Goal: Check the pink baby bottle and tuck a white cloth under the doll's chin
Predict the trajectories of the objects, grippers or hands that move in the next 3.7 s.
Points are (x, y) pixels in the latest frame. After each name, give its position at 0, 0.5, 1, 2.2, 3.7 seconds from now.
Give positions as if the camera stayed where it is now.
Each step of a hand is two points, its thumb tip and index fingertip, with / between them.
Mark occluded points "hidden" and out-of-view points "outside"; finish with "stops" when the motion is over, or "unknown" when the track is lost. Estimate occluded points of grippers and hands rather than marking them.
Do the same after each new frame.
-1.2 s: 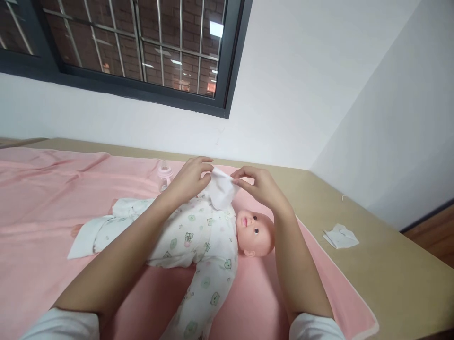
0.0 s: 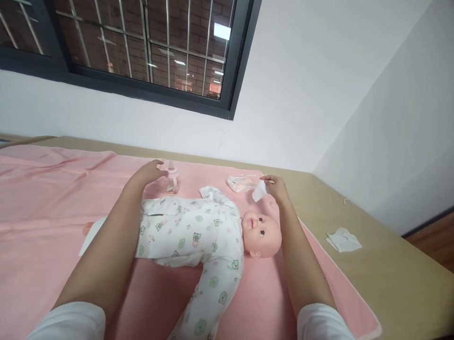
pink baby bottle: (171, 177) (171, 177) (172, 176) (181, 161) (247, 188)
small white cloth: (259, 192) (241, 171) (242, 181) (242, 181) hidden
left hand: (169, 173)/(164, 163) (170, 178)/(172, 172) (170, 180)/(171, 163) (183, 166)/(176, 144) (244, 198)/(249, 167)
right hand: (266, 180)/(260, 179) (251, 174)/(248, 165) (267, 181)/(262, 175) (275, 204)/(285, 199) (236, 191)/(260, 162)

